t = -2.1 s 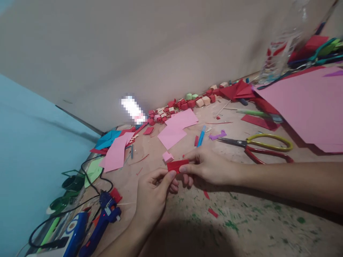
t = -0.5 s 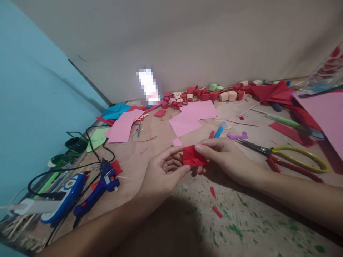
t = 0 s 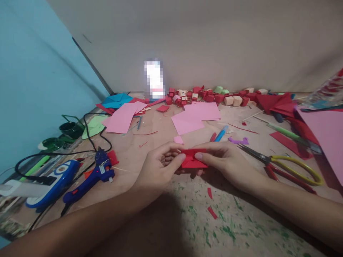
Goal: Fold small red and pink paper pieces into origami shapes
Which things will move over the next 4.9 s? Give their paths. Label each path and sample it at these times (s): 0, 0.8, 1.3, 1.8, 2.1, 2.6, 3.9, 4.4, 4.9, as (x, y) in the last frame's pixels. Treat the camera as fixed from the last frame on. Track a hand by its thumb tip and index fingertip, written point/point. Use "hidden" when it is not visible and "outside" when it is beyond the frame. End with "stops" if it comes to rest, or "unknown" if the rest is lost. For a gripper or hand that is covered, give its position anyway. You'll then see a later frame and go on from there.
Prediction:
left hand: (187, 156)/(187, 151) (188, 156)/(186, 152) (186, 154)/(187, 153) (187, 156)/(187, 151) (186, 153)/(187, 149) (184, 152)/(187, 148) (185, 149)/(187, 152) (185, 154)/(191, 151) (188, 158)/(191, 149)

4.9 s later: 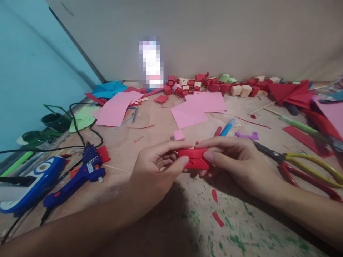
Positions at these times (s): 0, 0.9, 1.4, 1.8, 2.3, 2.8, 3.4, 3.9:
small folded red paper: (193, 159) (192, 159) (190, 163) (191, 157) (190, 159) (192, 165) (194, 169) (194, 171)
left hand: (191, 157)/(194, 146) (188, 153)/(191, 145) (185, 159)/(191, 140) (197, 165)/(193, 154) (188, 161)/(193, 159) (191, 166)/(194, 170) (193, 167)/(195, 172) (191, 161)/(197, 168)
right hand: (202, 152)/(194, 147) (199, 152)/(193, 150) (191, 161)/(189, 166) (196, 158)/(194, 158) (193, 164)/(191, 160) (195, 165)/(192, 166) (195, 163)/(194, 170) (193, 162)/(194, 173)

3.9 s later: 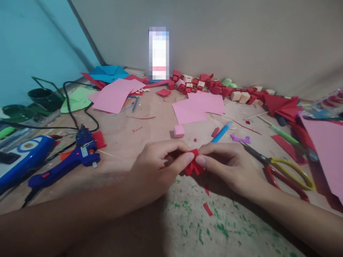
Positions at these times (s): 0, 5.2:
small folded red paper: (193, 163) (189, 146)

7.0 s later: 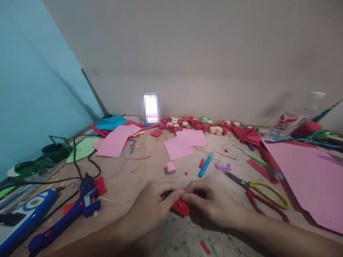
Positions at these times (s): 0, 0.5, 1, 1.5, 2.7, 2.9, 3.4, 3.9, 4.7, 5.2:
small folded red paper: (181, 205) (180, 196) (184, 187) (182, 184) (186, 182) (187, 183) (186, 188) (180, 191) (185, 181) (188, 182)
left hand: (182, 190)/(180, 206) (179, 184)/(183, 178) (178, 186)/(181, 179) (178, 177)/(178, 179) (181, 185)/(179, 190) (183, 187)/(182, 192) (185, 190)/(182, 183) (178, 181)/(180, 184) (181, 190)/(186, 189) (183, 190)/(185, 184)
right hand: (180, 194)/(184, 207) (181, 186)/(185, 200) (185, 177)/(186, 187) (184, 183)/(183, 177) (187, 184)/(192, 191) (187, 182)/(189, 189) (181, 190)/(182, 196) (181, 184)/(180, 188) (183, 179)/(184, 183) (184, 181)/(181, 180)

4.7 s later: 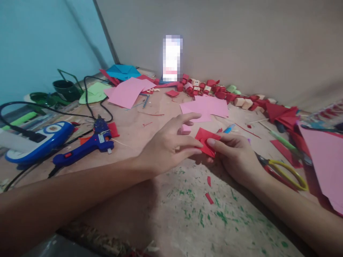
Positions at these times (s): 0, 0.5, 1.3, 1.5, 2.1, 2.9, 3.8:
small folded red paper: (207, 141) (209, 144) (199, 129) (201, 131) (201, 141) (206, 147) (202, 154)
left hand: (200, 149)/(206, 149) (202, 150)/(204, 145) (198, 135)/(197, 137) (198, 137)/(196, 140) (198, 141)/(200, 121) (203, 146)/(205, 144) (202, 148)/(204, 150)
right hand: (206, 139)/(204, 144) (206, 141)/(201, 141) (210, 144)/(210, 135) (205, 141)/(207, 142) (200, 147)/(203, 137) (199, 149)/(200, 146) (205, 147)/(205, 148)

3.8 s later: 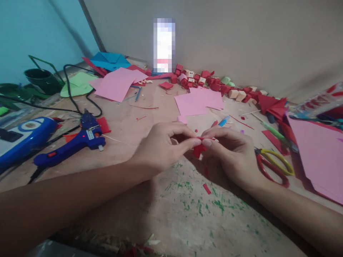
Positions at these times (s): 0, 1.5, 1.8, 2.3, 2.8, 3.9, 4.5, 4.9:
small folded red paper: (200, 146) (207, 141) (208, 138) (210, 136) (202, 143) (203, 137) (200, 137) (198, 138)
left hand: (200, 140)/(202, 142) (203, 149)/(199, 154) (201, 148)/(196, 153) (202, 147)/(197, 151) (200, 136)/(198, 137) (201, 145)/(202, 131) (199, 132)/(195, 133) (196, 136)/(194, 131)
right hand: (204, 139)/(204, 140) (209, 131)/(209, 134) (217, 127)/(213, 131) (205, 138)/(203, 142) (200, 142)/(199, 145) (205, 131)/(204, 134) (204, 133)/(203, 138) (202, 136)/(198, 131)

